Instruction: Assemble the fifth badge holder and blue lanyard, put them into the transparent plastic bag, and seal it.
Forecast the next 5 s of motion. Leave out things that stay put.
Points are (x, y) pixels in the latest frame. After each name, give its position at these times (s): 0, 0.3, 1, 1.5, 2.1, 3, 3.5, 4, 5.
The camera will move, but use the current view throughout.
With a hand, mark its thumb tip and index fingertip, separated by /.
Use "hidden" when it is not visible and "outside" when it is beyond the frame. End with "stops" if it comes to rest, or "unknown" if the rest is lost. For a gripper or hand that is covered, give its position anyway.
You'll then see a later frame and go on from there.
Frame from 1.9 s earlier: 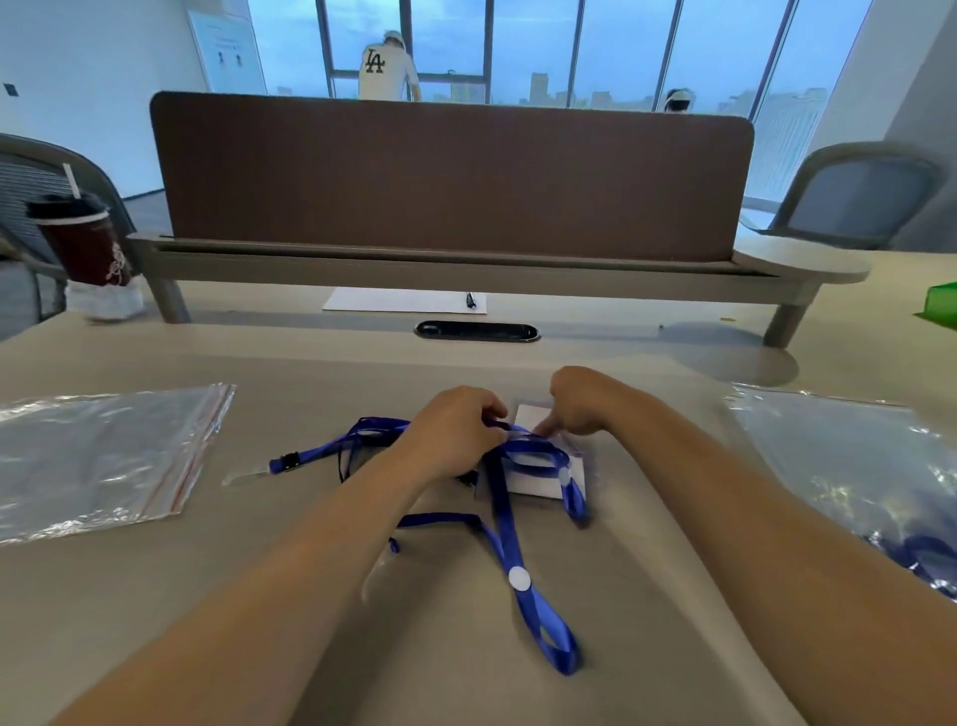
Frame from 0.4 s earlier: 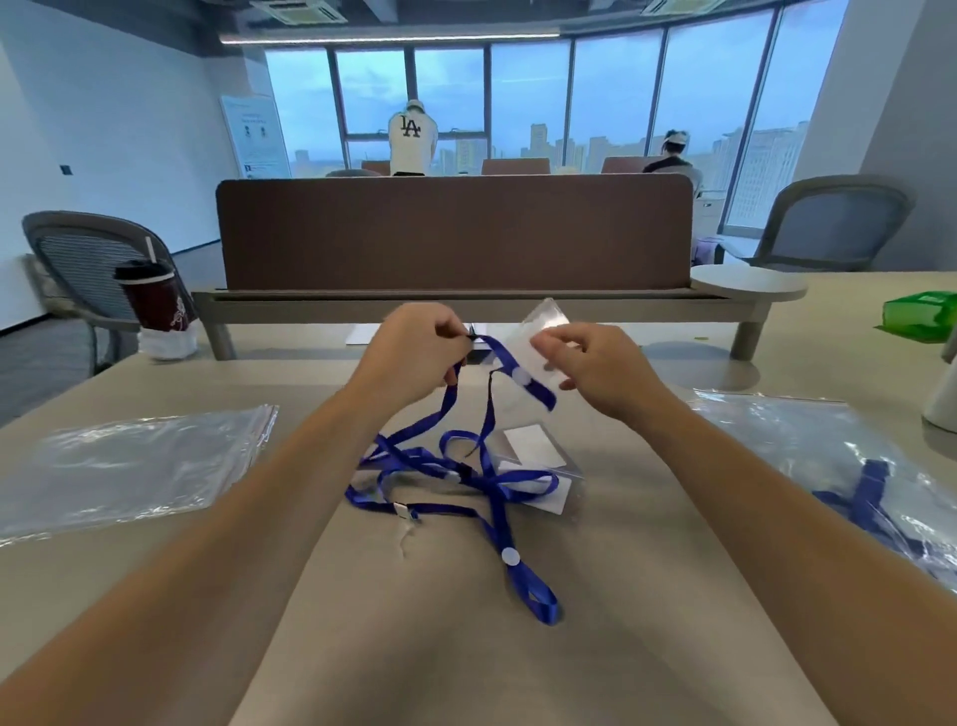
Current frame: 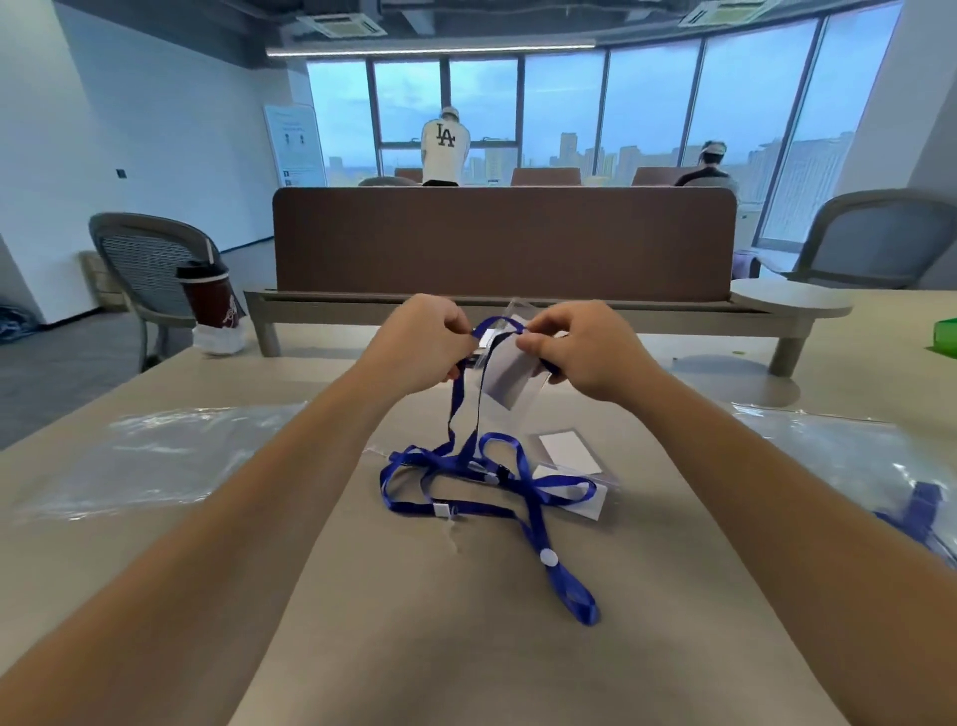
clear badge holder with white card: (511, 364) (483, 255) (460, 246) (405, 337) (359, 372) (356, 374) (324, 362) (311, 386) (315, 367)
blue lanyard: (467, 374) (459, 345) (473, 346) (396, 416) (367, 443) (357, 433) (335, 399) (300, 418) (312, 380)
left hand: (477, 336)/(474, 342) (486, 322)/(470, 330) (447, 365)/(455, 379) (383, 362)/(387, 360) (338, 343)/(350, 341) (337, 357)/(335, 360) (289, 347)/(288, 346) (280, 369)/(297, 365) (287, 369)/(290, 367)
right hand: (519, 330)/(520, 334) (501, 239)/(503, 234) (487, 218)/(488, 221) (423, 330)/(422, 327) (399, 340)/(372, 350) (363, 347)/(380, 334) (323, 444)/(329, 435) (366, 423)/(349, 423) (343, 408)/(338, 415)

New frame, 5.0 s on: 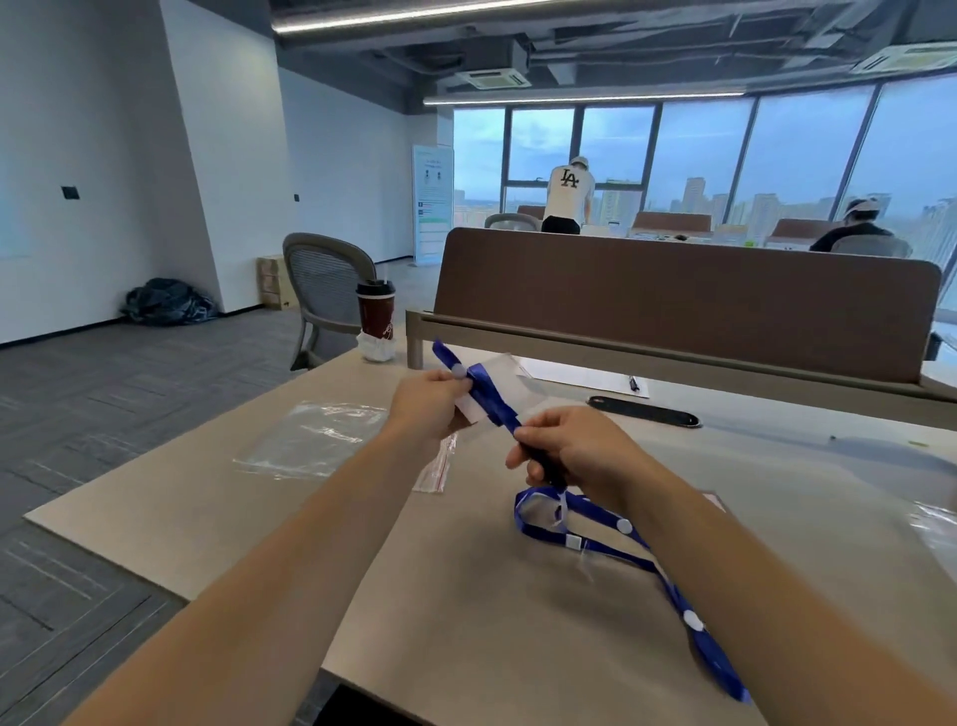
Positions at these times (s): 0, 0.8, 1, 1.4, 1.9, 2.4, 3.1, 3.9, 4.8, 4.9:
clear badge holder with white card: (493, 389) (521, 515) (522, 496) (526, 493) (478, 516) (475, 437) (486, 439) (487, 431) (499, 448) (494, 451)
blue lanyard: (493, 401) (508, 490) (507, 475) (502, 472) (462, 493) (475, 429) (488, 427) (488, 421) (502, 446) (498, 450)
transparent zip bag: (329, 442) (329, 442) (329, 442) (329, 442) (329, 442) (329, 442) (356, 419) (342, 433) (340, 506) (342, 506)
left hand: (471, 387)/(474, 386) (508, 466)/(511, 467) (508, 454)/(507, 451) (505, 448)/(487, 425) (469, 467)/(452, 438) (427, 415)/(418, 414) (437, 451)/(424, 451) (413, 460)/(418, 466) (449, 509)/(436, 511) (454, 500)/(436, 508)
right hand: (521, 431)/(513, 436) (537, 451)/(529, 447) (529, 434)/(520, 429) (499, 427)/(508, 436) (475, 471)/(472, 462) (489, 419)/(494, 421) (501, 419)/(505, 422) (505, 412)/(510, 415) (519, 439)/(527, 444) (517, 443)/(523, 449)

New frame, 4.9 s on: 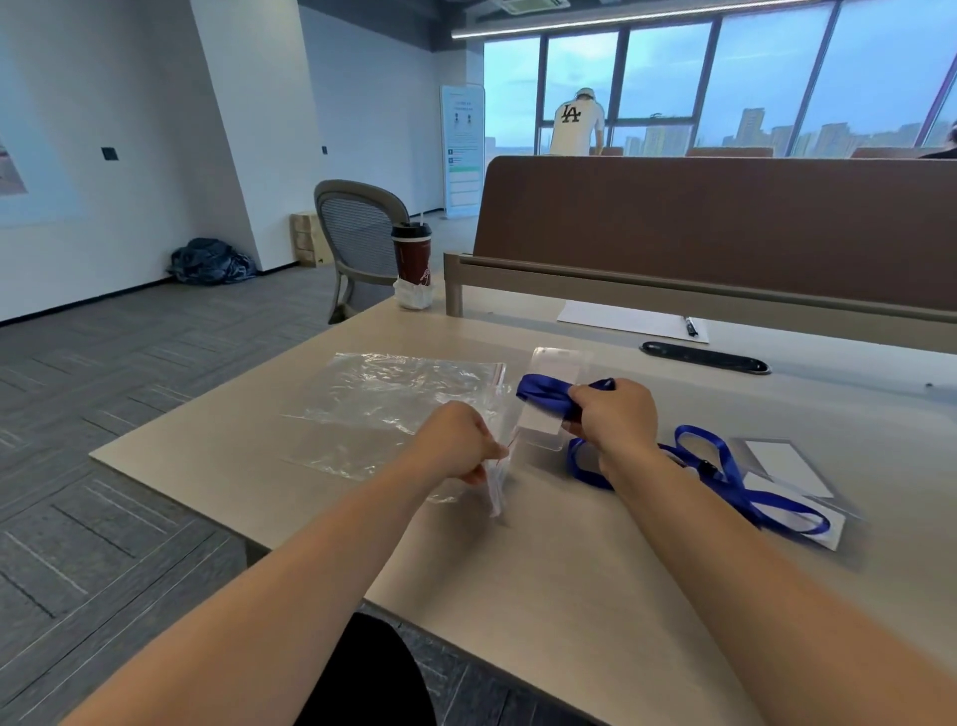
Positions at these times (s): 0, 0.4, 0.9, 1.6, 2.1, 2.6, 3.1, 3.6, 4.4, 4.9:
clear badge holder with white card: (547, 397) (535, 427) (520, 433) (494, 443) (491, 450) (468, 459) (483, 481) (473, 453) (490, 447) (489, 456)
blue lanyard: (552, 395) (539, 422) (527, 434) (502, 440) (499, 440) (493, 450) (502, 467) (478, 450) (490, 447) (487, 455)
transparent zip bag: (396, 443) (402, 453) (429, 440) (423, 437) (421, 437) (425, 440) (443, 450) (453, 440) (481, 418) (481, 434)
left hand: (506, 447)/(487, 455) (494, 417)/(485, 435) (500, 422)/(485, 441) (493, 419)/(487, 432) (488, 420)/(487, 433) (480, 419)/(484, 434) (493, 461)/(483, 448) (400, 438)/(415, 447) (423, 375)/(419, 374) (410, 389)/(419, 393)
right hand: (573, 387)/(580, 394) (557, 415)/(569, 423) (525, 424)/(535, 436) (503, 431)/(502, 438) (508, 453)/(504, 446) (540, 439)/(516, 435) (538, 420)/(520, 401) (545, 413)/(536, 389) (567, 369)/(567, 371) (554, 395)/(554, 395)

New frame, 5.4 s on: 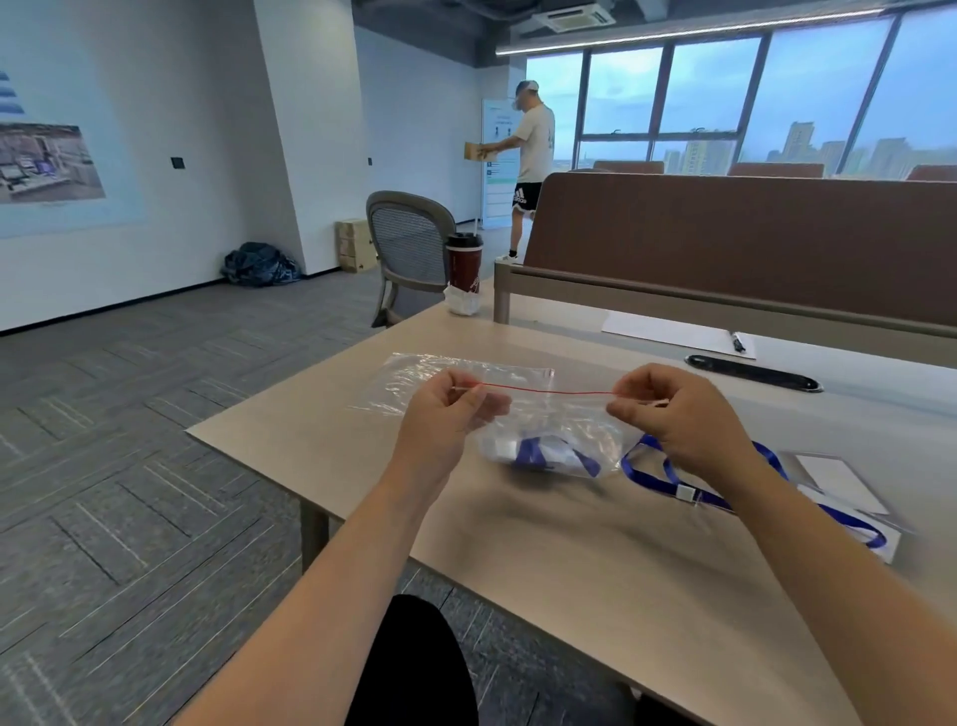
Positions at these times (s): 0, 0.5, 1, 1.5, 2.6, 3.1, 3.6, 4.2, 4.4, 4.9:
transparent zip bag: (547, 433) (547, 440) (534, 442) (530, 447) (547, 451) (540, 438) (548, 442) (558, 437) (563, 442) (569, 436)
left hand: (479, 390)/(487, 389) (507, 396)/(511, 392) (495, 396)/(499, 397) (491, 397)/(494, 397) (519, 407)/(513, 392) (503, 397)/(502, 400) (545, 390)/(542, 384) (537, 393)/(537, 397) (566, 398)/(561, 358) (559, 391)/(560, 399)
right hand: (607, 402)/(613, 392) (518, 401)/(525, 384) (507, 402)/(507, 400) (494, 397)/(499, 399) (533, 406)/(529, 408) (556, 402)/(557, 403) (554, 398)/(554, 401) (604, 405)/(601, 409) (601, 404)/(601, 409) (615, 401)/(612, 406)

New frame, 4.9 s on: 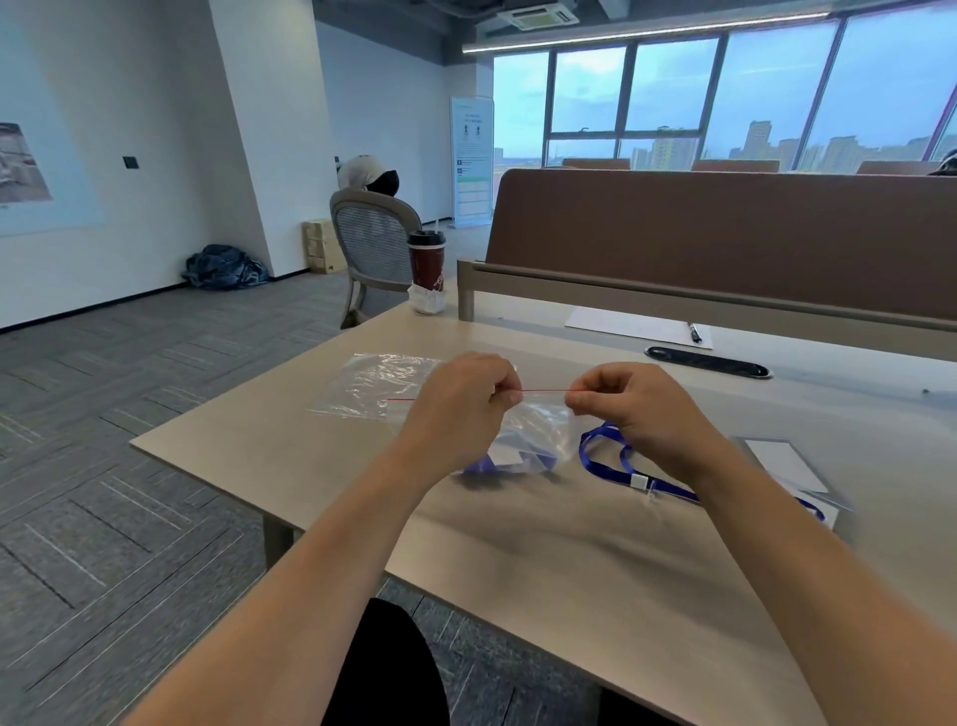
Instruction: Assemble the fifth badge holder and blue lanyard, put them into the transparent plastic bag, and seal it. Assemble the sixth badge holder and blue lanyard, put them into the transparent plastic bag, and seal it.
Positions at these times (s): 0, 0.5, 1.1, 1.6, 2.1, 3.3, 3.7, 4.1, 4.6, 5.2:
clear badge holder with white card: (502, 457) (502, 453) (509, 410) (900, 440) outside outside hidden hidden hidden hidden
blue lanyard: (496, 463) (499, 455) (513, 415) (932, 454) outside outside stops
transparent zip bag: (520, 431) (518, 425) (544, 344) outside outside outside stops
left hand: (512, 387)/(513, 395) (510, 390)/(502, 368) (474, 264)/(486, 280) (824, 164)/(833, 197) outside outside outside (847, 438)/(864, 443) (776, 446)/(782, 443) (752, 434)/(758, 438)
right hand: (566, 394)/(564, 399) (581, 374)/(583, 386) (682, 275)/(662, 284) outside outside outside outside (931, 435)/(929, 424) (796, 461)/(827, 478) (794, 458)/(812, 470)

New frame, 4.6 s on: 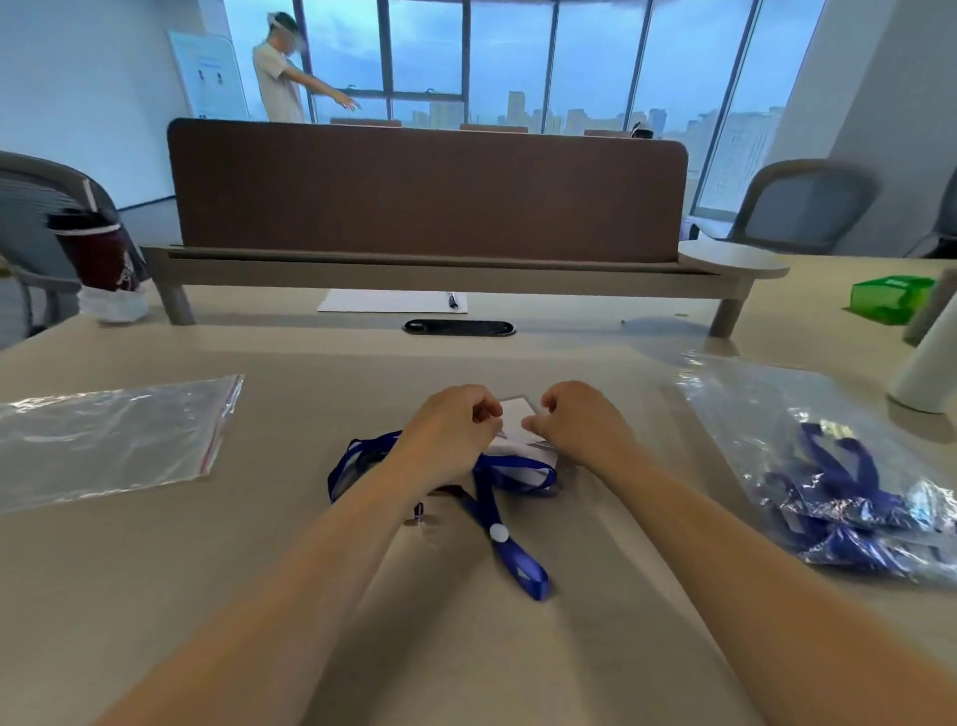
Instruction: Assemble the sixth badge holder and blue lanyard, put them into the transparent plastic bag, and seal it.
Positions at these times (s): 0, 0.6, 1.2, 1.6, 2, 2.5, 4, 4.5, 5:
clear badge holder with white card: (517, 419) (510, 415) (497, 364) (435, 416) (393, 427) (350, 383) (420, 438) (404, 387) (386, 335)
blue lanyard: (501, 467) (501, 467) (501, 467) (501, 467) (468, 446) (434, 316) (399, 311) (386, 343) (354, 320)
left hand: (497, 414)/(503, 408) (479, 405)/(488, 407) (455, 361)/(432, 326) (394, 403)/(393, 412) (338, 422)/(339, 433) (293, 376)/(294, 385) (392, 431)/(380, 392) (347, 374)/(340, 349) (337, 318)/(331, 293)
right hand: (523, 419)/(547, 428) (524, 414)/(539, 421) (516, 338)/(504, 339) (466, 418)/(477, 399) (481, 480)/(493, 479) (479, 322)/(479, 323) (476, 243)/(460, 238) (484, 364)/(485, 363) (373, 387)/(380, 346)

